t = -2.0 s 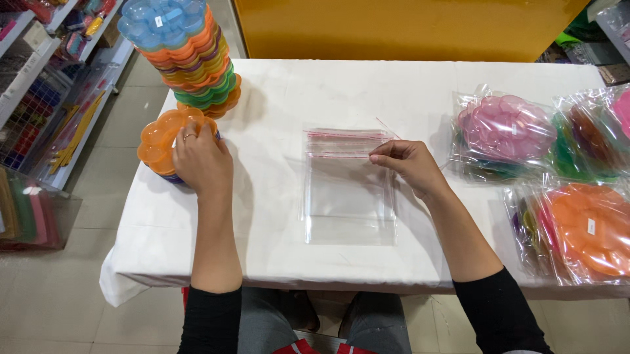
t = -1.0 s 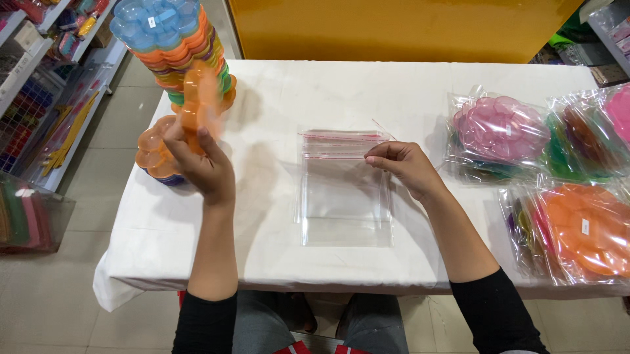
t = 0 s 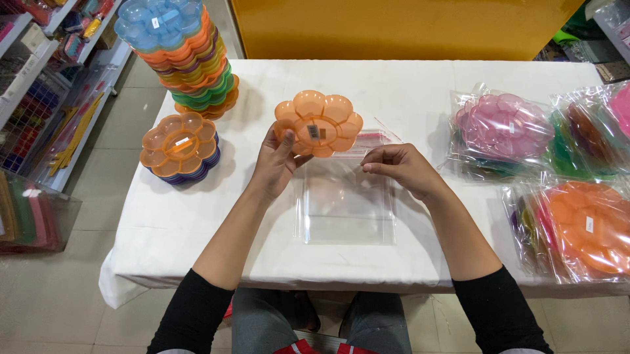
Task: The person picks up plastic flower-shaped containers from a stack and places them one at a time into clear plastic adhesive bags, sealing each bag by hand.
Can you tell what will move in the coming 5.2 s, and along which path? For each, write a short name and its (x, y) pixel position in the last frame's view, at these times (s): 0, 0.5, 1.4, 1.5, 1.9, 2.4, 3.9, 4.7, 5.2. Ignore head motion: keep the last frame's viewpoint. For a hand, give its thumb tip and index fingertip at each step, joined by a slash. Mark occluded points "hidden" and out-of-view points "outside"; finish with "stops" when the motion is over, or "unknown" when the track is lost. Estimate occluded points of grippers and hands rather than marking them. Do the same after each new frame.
orange flower-shaped plastic container: (318, 124) (319, 126) (332, 133) (332, 133) (349, 122) (351, 118) (341, 147) (339, 174) (336, 183)
left hand: (293, 128)/(293, 122) (294, 129)/(292, 122) (322, 164)/(313, 124) (322, 171)/(313, 123) (320, 170)/(310, 126) (324, 176)/(314, 130) (317, 154)/(316, 133) (318, 150)/(319, 133) (317, 146)/(319, 127)
right hand: (362, 169)/(361, 161) (364, 174)/(361, 159) (356, 161)/(355, 151) (357, 159)/(355, 149) (378, 142)/(377, 127) (383, 137)/(381, 122) (373, 150)/(375, 118) (359, 165)/(361, 138) (358, 163)/(357, 143)

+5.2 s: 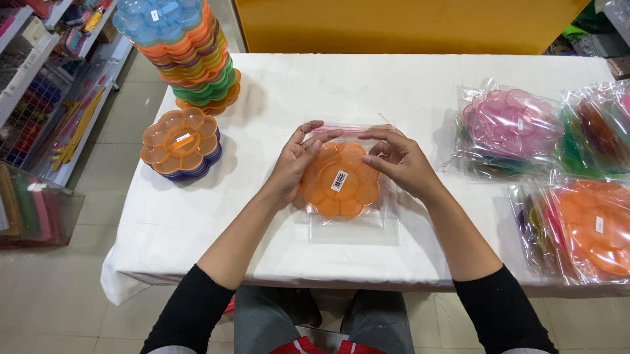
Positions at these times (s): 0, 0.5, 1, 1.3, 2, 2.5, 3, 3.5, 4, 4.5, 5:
orange flower-shaped plastic container: (340, 180) (338, 184) (346, 181) (347, 179) (347, 185) (346, 186) (347, 191) (344, 185) stops
thin adhesive backing strip: hidden hidden (356, 123) (358, 120) hidden hidden (349, 130) (415, 106) (421, 175) (412, 207) (412, 207)
left hand: (321, 142)/(323, 123) (319, 139)/(320, 123) (309, 135)/(322, 123) (308, 134)/(320, 122) (313, 139)/(324, 127) (315, 142)/(326, 129) (321, 141)/(332, 125) (311, 137)/(325, 125) (310, 136)/(325, 126) (306, 135)/(320, 122) (310, 146)/(317, 130)
right hand: (362, 160)/(361, 139) (363, 157)/(359, 146) (381, 143)/(388, 107) (389, 138)/(397, 109) (322, 132)/(321, 130) (323, 131)/(322, 132) (331, 127)/(329, 129) (432, 91)/(431, 88) (437, 132)/(427, 128) (392, 140)/(382, 139) (389, 149)/(388, 140)

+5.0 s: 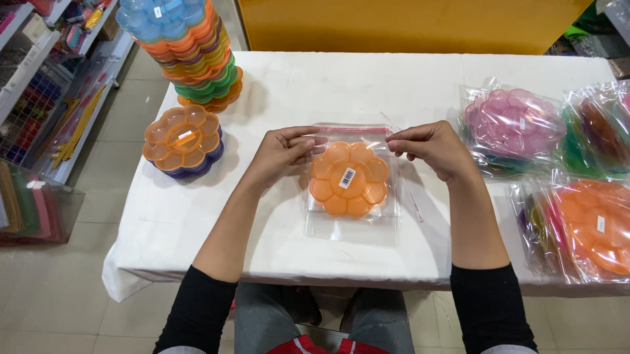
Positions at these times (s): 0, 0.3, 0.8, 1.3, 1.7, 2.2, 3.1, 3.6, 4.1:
orange flower-shaped plastic container: (348, 179) (349, 179) (347, 181) (345, 183) (346, 186) (347, 185) (347, 186) (350, 182) (507, 93)
clear plastic adhesive bag: (350, 191) (350, 192) (349, 195) (346, 196) (347, 197) (346, 197) (346, 197) (349, 193) (507, 96)
left hand: (313, 143)/(320, 128) (313, 142)/(319, 133) (312, 146)/(316, 138) (307, 152)/(314, 148) (306, 153)/(309, 155) (323, 157)/(305, 152) (323, 156)/(308, 145) (309, 151)/(318, 141) (322, 162)/(325, 153)
right hand: (392, 148)/(391, 138) (393, 148)/(391, 136) (396, 154)/(392, 149) (395, 159)/(394, 162) (391, 161)/(391, 166) (395, 159)/(391, 164) (383, 163)/(388, 149) (376, 167)/(368, 164) (521, 126)/(524, 114)

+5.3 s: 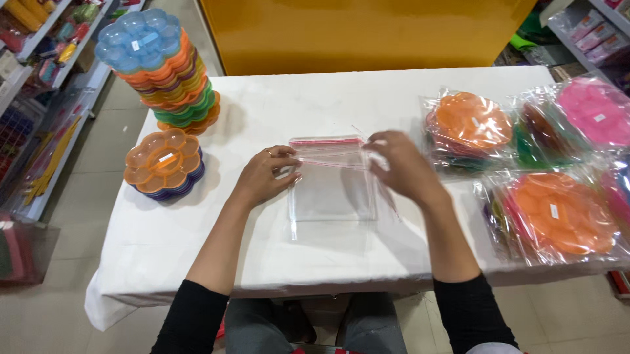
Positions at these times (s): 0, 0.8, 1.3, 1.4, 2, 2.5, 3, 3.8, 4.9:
orange flower-shaped plastic container: (162, 160) (162, 160) (162, 160) (162, 160) (160, 161) (174, 132) (272, 129) (310, 135) (321, 131)
left hand: (298, 178)/(299, 167) (299, 172)/(297, 155) (294, 166)/(282, 140) (270, 151)/(263, 133) (202, 167)/(193, 151) (194, 132)/(187, 127) (244, 139)/(239, 126) (291, 148)/(282, 137) (314, 190)/(298, 136)
right hand: (375, 164)/(367, 149) (351, 176)/(347, 138) (346, 172)/(346, 161) (347, 170)/(347, 161) (344, 169)/(345, 161) (344, 168)/(344, 160) (343, 173)/(344, 165) (333, 168)/(336, 143) (346, 151)/(347, 131)

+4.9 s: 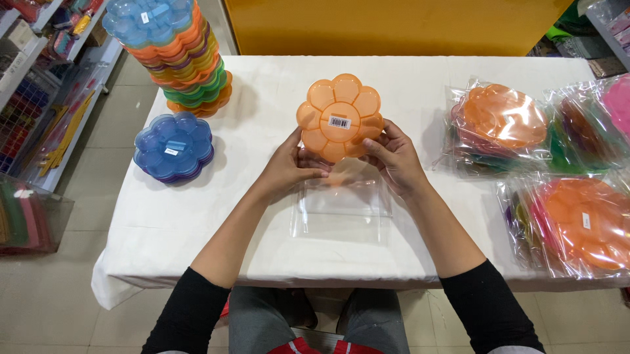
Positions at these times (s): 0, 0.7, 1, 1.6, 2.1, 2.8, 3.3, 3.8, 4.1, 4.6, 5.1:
orange flower-shaped plastic container: (340, 118) (346, 120) (343, 122) (340, 132) (333, 146) (333, 165) (331, 173) (328, 187) (329, 186) (337, 181) (334, 187)
clear plastic adhesive bag: (338, 197) (337, 196) (333, 195) (325, 200) (333, 201) (336, 195) (335, 192) (333, 193) (334, 192) (343, 190) (339, 192)
left hand: (327, 180)/(313, 122) (325, 171)/(318, 130) (326, 176)/(322, 135) (329, 172)/(327, 144) (323, 161)/(323, 141) (325, 158)/(323, 136) (319, 154)/(320, 126) (320, 151)/(319, 124) (313, 143)/(315, 121) (300, 137)/(311, 127) (303, 140)/(313, 130)
right hand: (364, 141)/(366, 119) (358, 147)/(381, 97) (358, 148)/(380, 99) (355, 157)/(374, 102) (361, 147)/(363, 118) (358, 147)/(354, 133) (350, 155)/(347, 135) (346, 163)/(344, 150) (352, 152)/(346, 139) (373, 139)/(387, 103) (310, 138)/(310, 132)

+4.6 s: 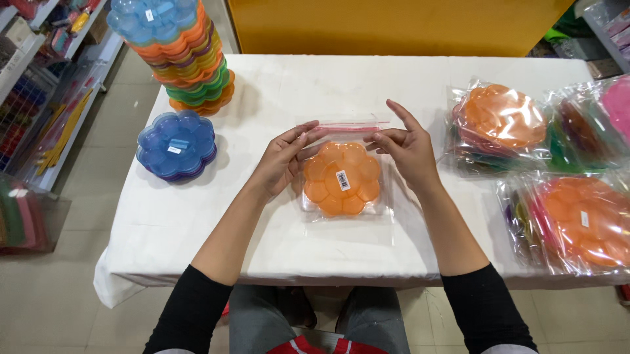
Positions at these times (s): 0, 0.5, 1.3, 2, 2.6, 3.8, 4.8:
clear plastic adhesive bag: (346, 188) (342, 191) (342, 194) (342, 196) (342, 194) (345, 198) (345, 202)
thin adhesive backing strip: (352, 123) hidden hidden (426, 112) (417, 199) stops
left hand: (304, 135)/(315, 126) (306, 138)/(316, 129) (312, 142)/(319, 127) (304, 137)/(315, 125) (303, 135)/(315, 121) (305, 150)/(306, 140) (299, 156)/(298, 157)
right hand: (376, 138)/(390, 102) (314, 136)/(314, 131) (321, 126)/(321, 127) (479, 91)/(477, 98) (397, 140)/(381, 146) (381, 155)/(380, 146) (386, 163)/(381, 168)

